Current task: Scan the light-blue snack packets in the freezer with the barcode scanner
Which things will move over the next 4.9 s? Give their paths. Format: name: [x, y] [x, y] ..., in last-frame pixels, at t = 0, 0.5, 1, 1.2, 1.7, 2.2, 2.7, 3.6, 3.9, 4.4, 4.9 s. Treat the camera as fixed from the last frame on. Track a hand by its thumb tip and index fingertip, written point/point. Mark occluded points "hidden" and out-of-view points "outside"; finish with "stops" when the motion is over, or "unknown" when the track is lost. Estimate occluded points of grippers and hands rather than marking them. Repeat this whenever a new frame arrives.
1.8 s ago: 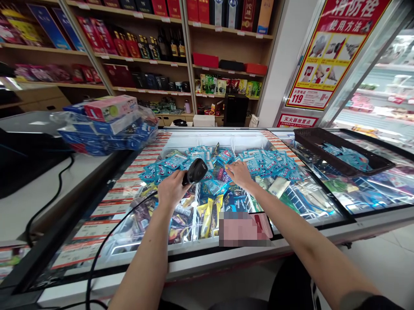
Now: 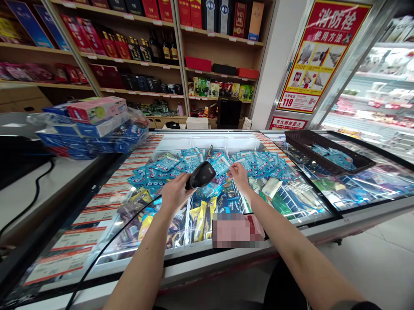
black corded barcode scanner: [201, 176] [202, 175] [204, 176] [204, 176] [203, 176] [200, 176] [187, 171] [193, 175] [195, 176] stops
light-blue snack packet: [221, 164] [221, 164] [223, 165] [229, 166] [244, 169] hidden hidden hidden hidden hidden hidden
left hand: [194, 186]/[192, 178] [195, 185]/[193, 178] [198, 185]/[194, 178] [198, 185]/[194, 179] [197, 185]/[196, 176] [193, 186]/[192, 177] [182, 181]/[179, 175] [187, 184]/[185, 177] [188, 186]/[186, 178] stops
right hand: [230, 167]/[231, 167] [230, 166]/[231, 167] [232, 165]/[233, 165] [238, 166]/[238, 164] [237, 174]/[239, 170] [239, 172]/[237, 169] [222, 178]/[218, 175] [214, 173]/[210, 161] [212, 177]/[216, 163] [221, 164]/[223, 164] [221, 164]/[225, 164]

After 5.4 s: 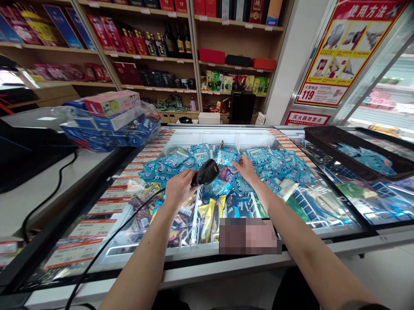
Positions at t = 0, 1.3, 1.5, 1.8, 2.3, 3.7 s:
right hand: [232, 161]/[237, 162] [233, 161]/[238, 161] [233, 160]/[238, 162] [233, 161]/[238, 162] [238, 159]/[241, 148] [213, 165]/[220, 164]

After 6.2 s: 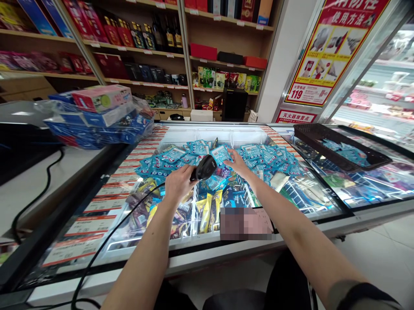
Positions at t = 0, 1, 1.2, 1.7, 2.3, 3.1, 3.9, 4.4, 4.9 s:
black corded barcode scanner: [204, 169] [197, 170] [193, 172] [188, 172] [190, 173] [204, 174] [206, 176] stops
light-blue snack packet: [221, 155] [241, 156] hidden hidden hidden hidden hidden hidden hidden
light-blue snack packet: hidden hidden hidden [207, 166] [214, 168] [223, 163] [224, 163] [244, 163] hidden
left hand: [198, 178]/[196, 170] [190, 180]/[190, 172] [185, 182]/[186, 173] [179, 182]/[180, 173] [182, 184]/[182, 174] [196, 186]/[196, 176] [198, 187]/[198, 176] stops
right hand: [225, 161]/[226, 151] [237, 166]/[235, 162] [230, 166]/[224, 162] [210, 173]/[212, 168] [214, 171]/[218, 165] [231, 166]/[229, 159] [233, 166]/[231, 158] [245, 168]/[244, 161] [248, 177]/[243, 171]

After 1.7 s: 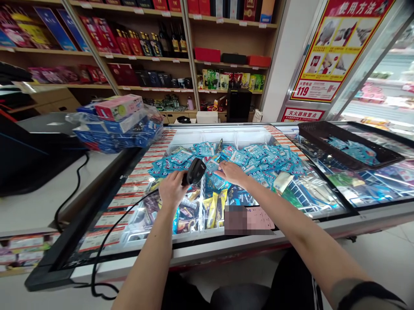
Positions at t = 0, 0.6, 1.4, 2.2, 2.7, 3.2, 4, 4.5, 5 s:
black corded barcode scanner: [195, 172] [196, 173] [209, 174] [211, 175] [213, 176] [213, 175] [197, 170] stops
light-blue snack packet: [212, 166] [218, 169] [227, 163] [228, 163] [246, 163] hidden hidden hidden hidden
light-blue snack packet: hidden hidden hidden hidden hidden hidden [204, 149] [201, 150] [209, 163]
left hand: [187, 181]/[187, 173] [189, 183]/[189, 175] [202, 185]/[201, 176] [204, 186]/[203, 176] [205, 185]/[206, 176] [204, 185]/[205, 175] [189, 180]/[189, 171] [186, 181]/[187, 171] [186, 181]/[186, 173]
right hand: [215, 173]/[217, 168] [218, 171]/[222, 165] [234, 166]/[233, 159] [236, 166]/[234, 159] [247, 168]/[246, 161] [251, 177]/[245, 170] [213, 154]/[213, 147] [201, 152]/[201, 145] [208, 164]/[207, 157]

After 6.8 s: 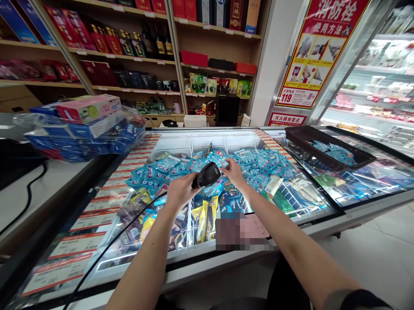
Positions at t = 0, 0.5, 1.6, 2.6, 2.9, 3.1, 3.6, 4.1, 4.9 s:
black corded barcode scanner: [207, 176] [208, 175] [199, 175] [195, 175] [196, 175] [197, 174] stops
left hand: [200, 186]/[198, 177] [201, 185]/[198, 177] [192, 185]/[190, 176] [187, 186]/[186, 177] [189, 186]/[187, 177] stops
right hand: [221, 168]/[224, 162] [221, 169]/[224, 162] [230, 161]/[228, 155] [207, 171]/[212, 161] [213, 169]/[218, 164] stops

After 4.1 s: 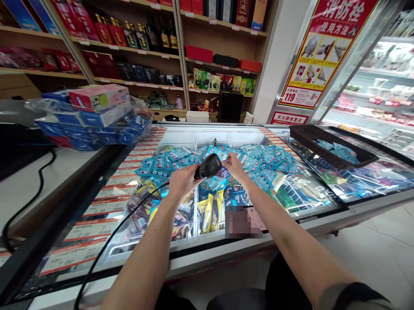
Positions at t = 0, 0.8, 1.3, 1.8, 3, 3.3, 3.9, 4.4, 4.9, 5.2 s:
black corded barcode scanner: [209, 166] [209, 165] [201, 160] [200, 158] [200, 159] [204, 160] [212, 164] stops
light-blue snack packet: [219, 155] [220, 154] [233, 153] hidden hidden hidden hidden hidden hidden hidden
light-blue snack packet: hidden hidden hidden hidden [218, 156] [223, 152] [227, 153] [227, 153] [237, 155] hidden
left hand: [202, 177]/[200, 168] [202, 176]/[200, 168] [198, 170]/[192, 163] [197, 169]/[191, 162] [196, 170]/[191, 164] [201, 171]/[195, 164] [207, 174]/[203, 167] [208, 175]/[204, 166] [204, 174]/[202, 166] [203, 175]/[202, 166]
right hand: [223, 162]/[226, 159] [223, 161]/[227, 157] [239, 155]/[240, 148] [224, 163]/[224, 159] [213, 165]/[221, 154] [227, 156]/[231, 148] [230, 158]/[234, 156] [230, 158]/[235, 151] [236, 158]/[239, 149] [230, 173]/[228, 163]

